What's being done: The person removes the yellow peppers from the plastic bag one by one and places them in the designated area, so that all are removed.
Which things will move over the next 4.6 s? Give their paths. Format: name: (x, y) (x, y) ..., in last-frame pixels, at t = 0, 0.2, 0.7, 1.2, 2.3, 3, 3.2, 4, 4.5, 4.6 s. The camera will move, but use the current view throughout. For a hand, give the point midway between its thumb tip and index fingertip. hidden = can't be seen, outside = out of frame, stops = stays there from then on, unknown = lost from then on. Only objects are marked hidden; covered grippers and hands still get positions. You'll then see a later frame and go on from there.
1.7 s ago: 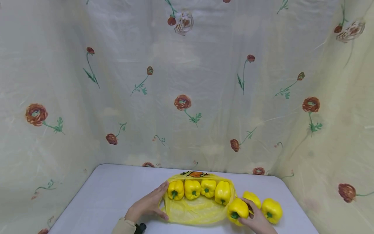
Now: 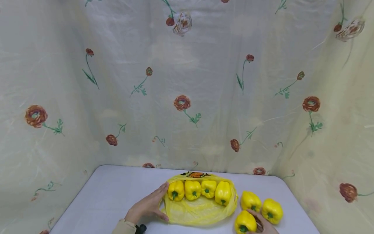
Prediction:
right hand: (244, 213) (245, 212) (247, 203) (244, 189) (230, 179) (224, 180) (223, 181) (226, 185) (225, 187) (226, 189)

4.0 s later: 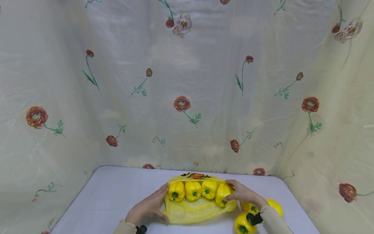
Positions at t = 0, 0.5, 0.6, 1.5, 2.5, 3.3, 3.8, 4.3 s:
yellow bell pepper: (223, 195) (223, 196) (223, 197) (223, 198) (224, 196) (236, 196) (250, 202) (265, 215)
right hand: (226, 186) (225, 188) (226, 189) (225, 190) (225, 187) (235, 185) (249, 191) (264, 203)

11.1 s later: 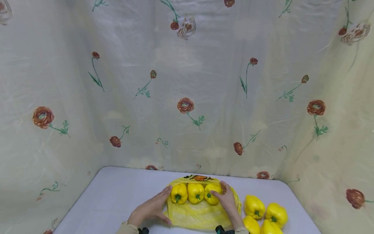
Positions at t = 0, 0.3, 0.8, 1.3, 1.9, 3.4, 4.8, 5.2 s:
yellow bell pepper: (213, 194) (213, 194) (213, 194) (214, 195) (213, 198) (214, 199) (218, 203) (230, 206)
right hand: (219, 181) (219, 182) (219, 184) (219, 187) (219, 191) (218, 191) (220, 194) (232, 197)

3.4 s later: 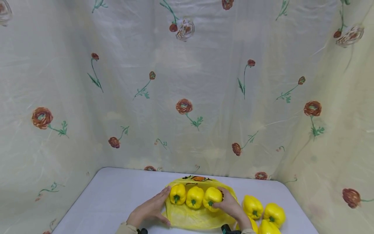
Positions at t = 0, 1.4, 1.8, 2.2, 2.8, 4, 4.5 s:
yellow bell pepper: (212, 199) (216, 204) (229, 207) (245, 210) (272, 215) hidden hidden
right hand: (217, 191) (219, 194) (231, 197) (245, 200) (271, 204) unknown

